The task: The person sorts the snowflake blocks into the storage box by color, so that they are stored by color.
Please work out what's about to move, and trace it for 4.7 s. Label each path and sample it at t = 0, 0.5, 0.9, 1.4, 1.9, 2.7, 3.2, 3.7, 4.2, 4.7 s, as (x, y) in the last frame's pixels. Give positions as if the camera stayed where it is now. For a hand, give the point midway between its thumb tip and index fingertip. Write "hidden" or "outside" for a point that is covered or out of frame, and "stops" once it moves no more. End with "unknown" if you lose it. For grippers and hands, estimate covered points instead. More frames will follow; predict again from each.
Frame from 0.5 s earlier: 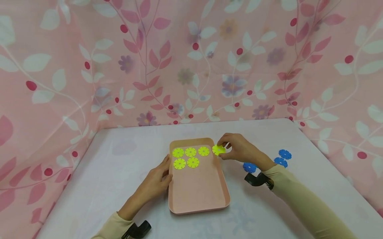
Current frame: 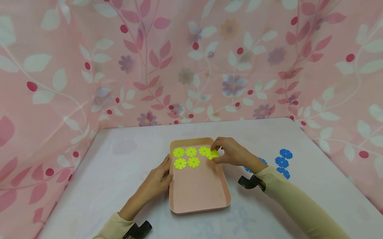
yellow snowflake block: (212, 154) (209, 158) stops
right hand: (211, 157) (207, 160) (205, 164) (205, 163) (206, 162) (248, 145) (275, 145) (284, 152) stops

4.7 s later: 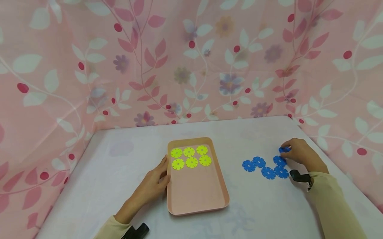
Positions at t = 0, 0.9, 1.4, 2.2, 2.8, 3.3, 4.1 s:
blue snowflake block: (285, 149) (274, 143) (266, 138) (257, 137) (247, 137) (239, 138) (227, 139)
right hand: (282, 154) (271, 145) (263, 140) (255, 139) (245, 140) (237, 141) (225, 142)

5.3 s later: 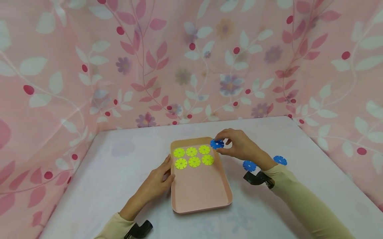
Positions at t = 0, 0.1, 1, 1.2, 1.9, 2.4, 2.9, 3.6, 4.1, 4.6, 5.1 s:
blue snowflake block: (217, 144) (216, 145) (205, 151) (202, 153) (188, 162) (185, 169) (184, 174) (186, 189) (184, 196) (182, 204) (183, 204)
right hand: (215, 148) (213, 148) (202, 155) (199, 157) (186, 166) (182, 172) (181, 178) (183, 193) (181, 201) (179, 207) (184, 195)

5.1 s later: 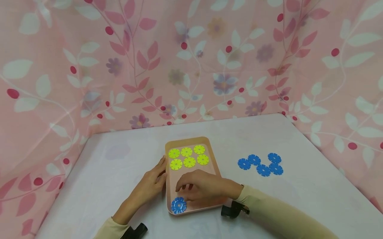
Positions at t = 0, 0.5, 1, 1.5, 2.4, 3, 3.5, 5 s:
blue snowflake block: (244, 164) (244, 164) (244, 164) (244, 164) (244, 163) (245, 156) (244, 152) (231, 151)
right hand: (179, 197) (200, 167) (219, 156) (235, 156) (241, 165) (242, 158) (240, 155) (228, 154)

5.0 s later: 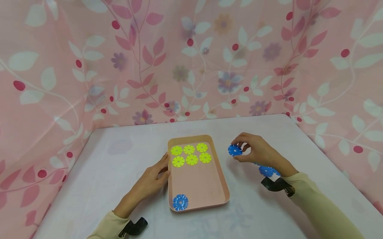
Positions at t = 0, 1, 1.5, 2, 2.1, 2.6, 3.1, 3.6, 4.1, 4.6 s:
blue snowflake block: (235, 151) (222, 161) (213, 168) (208, 176) (206, 178) (201, 186) (199, 193) (197, 198) stops
right hand: (231, 154) (218, 164) (209, 173) (204, 182) (203, 183) (199, 191) (195, 197) (193, 201) (199, 191) (217, 168)

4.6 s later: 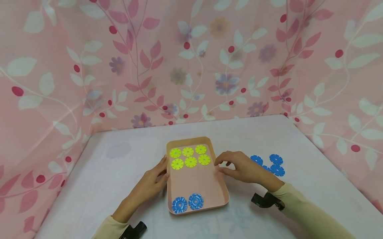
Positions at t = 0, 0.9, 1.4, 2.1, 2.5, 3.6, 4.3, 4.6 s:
blue snowflake block: (256, 160) (256, 160) (256, 160) (255, 160) (256, 160) (257, 159) (254, 156) (248, 151)
right hand: (216, 170) (243, 156) (251, 156) (253, 162) (254, 162) (254, 162) (252, 158) (247, 154)

